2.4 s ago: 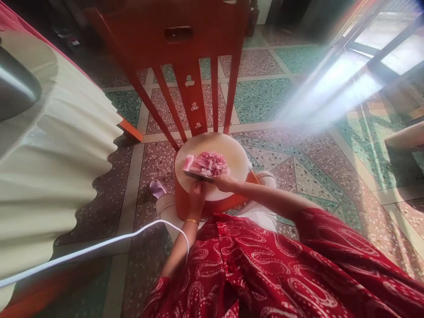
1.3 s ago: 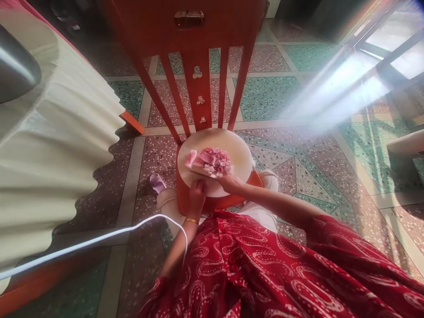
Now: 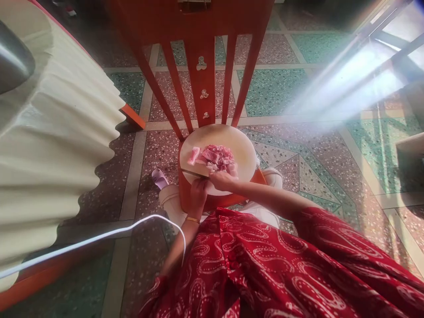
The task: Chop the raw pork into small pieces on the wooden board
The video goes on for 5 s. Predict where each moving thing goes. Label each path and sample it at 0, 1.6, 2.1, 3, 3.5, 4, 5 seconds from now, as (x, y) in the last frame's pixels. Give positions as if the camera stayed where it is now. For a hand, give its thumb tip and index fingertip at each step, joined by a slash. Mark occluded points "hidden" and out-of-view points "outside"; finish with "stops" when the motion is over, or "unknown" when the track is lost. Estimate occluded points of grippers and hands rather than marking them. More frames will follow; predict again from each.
steel cleaver: (196, 171) (211, 176) (226, 169) (211, 167) (207, 176) (214, 172) (214, 172)
marbled pork strip: (211, 155) (186, 160) (205, 164) (207, 179) (207, 177) stops
left hand: (206, 183)/(208, 181) (191, 163)/(188, 157) (212, 169)/(206, 154) (210, 184)/(212, 176) (210, 181)/(212, 177) (210, 181)/(211, 177) (211, 177)/(211, 174)
right hand: (214, 182)/(212, 182) (228, 179)/(223, 175) (240, 178)/(240, 180) (230, 176)/(221, 164) (225, 184)/(221, 180) (231, 180)/(226, 176) unknown

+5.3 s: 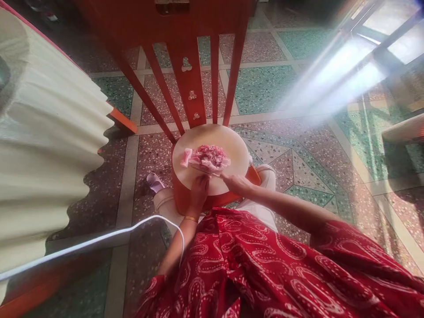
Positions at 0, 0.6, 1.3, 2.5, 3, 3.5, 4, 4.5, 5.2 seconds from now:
steel cleaver: (207, 172) (201, 171) (196, 170) (207, 177) (198, 175) (196, 178) (205, 176) (190, 175) (187, 174)
right hand: (229, 182)/(219, 175) (219, 181)/(213, 176) (214, 181)/(207, 173) (227, 187)/(221, 183) (218, 184)/(211, 176) (214, 185)/(209, 178) (228, 186)/(224, 183) (209, 182)/(204, 177) (206, 182)/(203, 179)

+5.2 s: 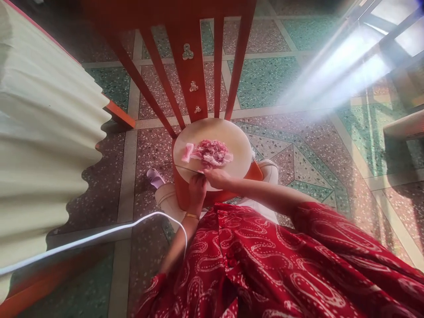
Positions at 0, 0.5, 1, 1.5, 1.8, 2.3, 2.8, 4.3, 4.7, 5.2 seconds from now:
steel cleaver: (189, 169) (204, 172) (200, 177) (213, 159) (227, 158) (217, 164) (216, 164) (211, 172) (207, 172) (199, 170)
pink pork strip: (196, 155) (196, 155) (196, 155) (196, 155) (197, 151) (186, 155) hidden (206, 172) (205, 173) (202, 171)
left hand: (205, 181)/(206, 176) (204, 185)/(207, 181) (201, 183)/(204, 180) (204, 173)/(206, 170) (200, 158)/(203, 153) (191, 157)/(189, 156) unknown
right hand: (209, 177)/(205, 175) (226, 182)/(219, 176) (218, 184)/(215, 181) (232, 173)/(228, 168) (243, 171)/(243, 172) (239, 169)/(233, 169) (232, 173)/(228, 170) (229, 180)/(221, 173) (223, 177)/(217, 173) (214, 177)/(211, 176)

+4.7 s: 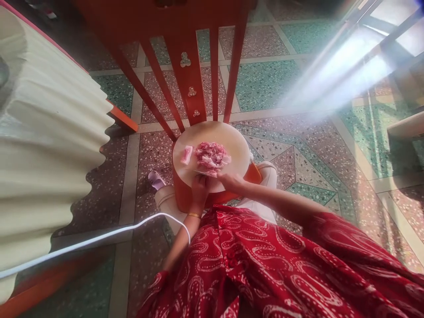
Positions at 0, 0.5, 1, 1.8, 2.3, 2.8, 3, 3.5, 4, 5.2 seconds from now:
steel cleaver: (205, 174) (197, 172) (209, 176) (205, 175) (208, 173) (190, 174) (208, 174) (190, 174) (202, 178) (210, 170)
right hand: (220, 179)/(215, 175) (212, 179)/(209, 178) (228, 182)/(223, 180) (221, 183)/(215, 178) (224, 183)/(218, 176) (208, 182)/(204, 178) (222, 183)/(216, 178) (209, 182)/(203, 177) (217, 184)/(214, 183) (225, 183)/(220, 179)

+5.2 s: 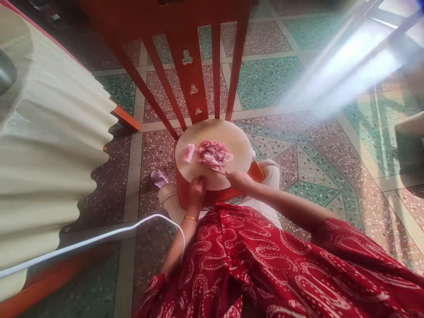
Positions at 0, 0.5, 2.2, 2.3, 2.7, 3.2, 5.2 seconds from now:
steel cleaver: (213, 168) (194, 173) (206, 171) (210, 165) (215, 170) (215, 166) (207, 164)
fatty pale pork strip: (189, 153) (189, 153) (189, 153) (189, 153) (190, 152) (189, 149) (204, 172)
left hand: (205, 181)/(206, 179) (204, 181)/(206, 178) (203, 179)/(204, 177) (203, 176)/(205, 174) (195, 162)/(198, 161) (190, 156)/(193, 149) (207, 175)/(208, 171)
right hand: (227, 181)/(223, 177) (211, 179)/(208, 177) (222, 178)/(214, 171) (228, 176)/(220, 169) (235, 180)/(233, 182) (228, 177)/(220, 169) (222, 174)/(212, 164)

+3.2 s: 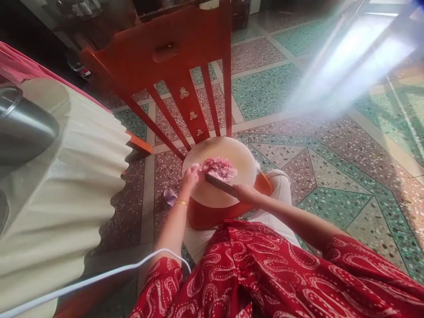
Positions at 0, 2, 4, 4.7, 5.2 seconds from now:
steel cleaver: (219, 184) (211, 182) hidden (195, 185) (209, 187)
fatty pale pork strip: (194, 169) (209, 190) (207, 189) (202, 187) (207, 190)
left hand: (196, 174)/(198, 168) (213, 192)/(214, 188) (212, 193)/(213, 191) stops
right hand: (233, 194)/(224, 186) (226, 191)/(216, 181) unknown

